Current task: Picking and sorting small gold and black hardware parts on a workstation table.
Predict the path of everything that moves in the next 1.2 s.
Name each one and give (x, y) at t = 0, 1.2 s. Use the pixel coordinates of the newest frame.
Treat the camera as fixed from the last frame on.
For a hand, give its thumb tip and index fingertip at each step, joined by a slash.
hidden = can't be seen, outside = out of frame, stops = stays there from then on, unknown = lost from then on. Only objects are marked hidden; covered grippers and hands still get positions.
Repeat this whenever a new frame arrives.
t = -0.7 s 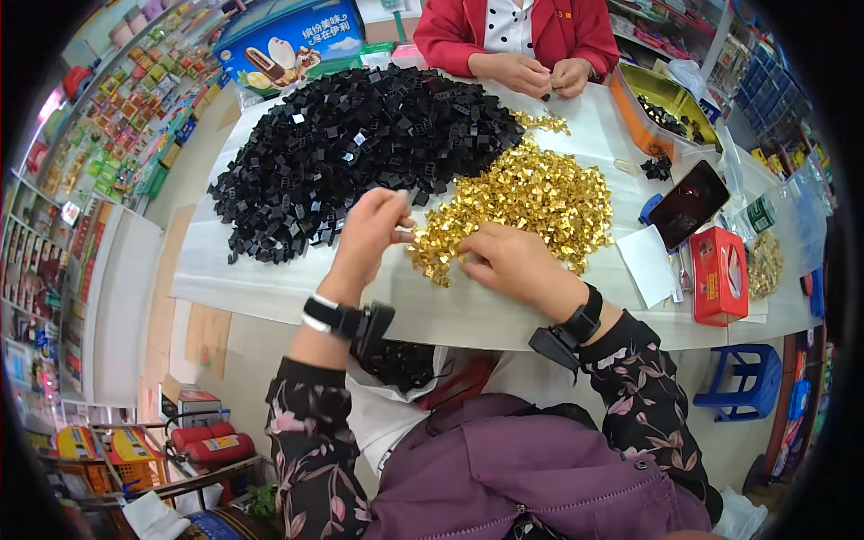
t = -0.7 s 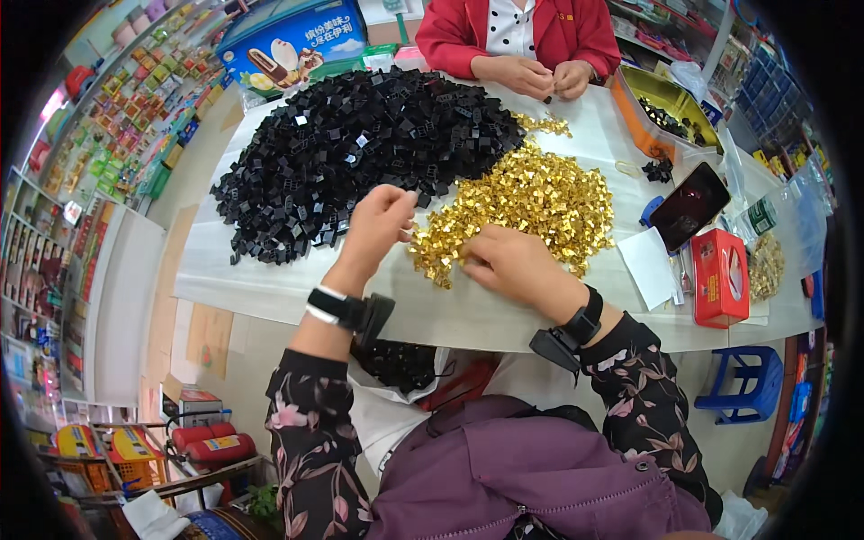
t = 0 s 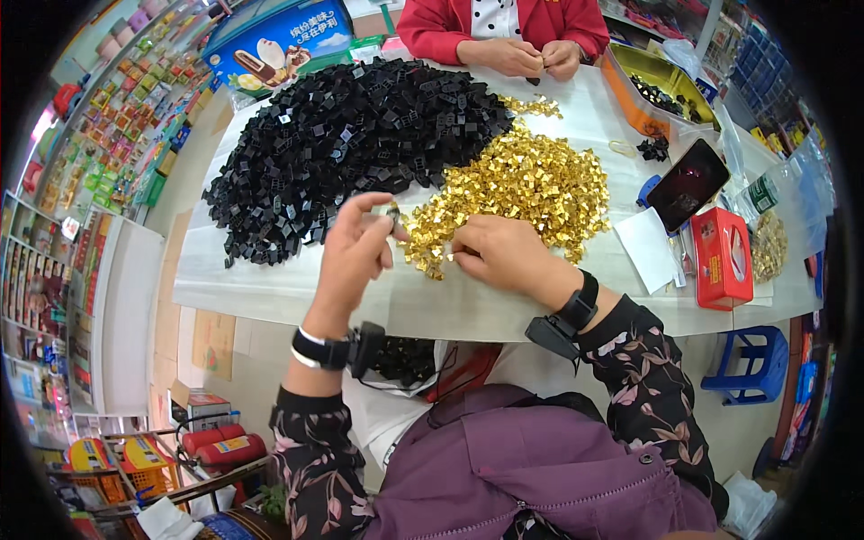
small black plastic part: (393, 216) (445, 268)
left hand: (388, 218)/(393, 207) (446, 278)/(447, 258)

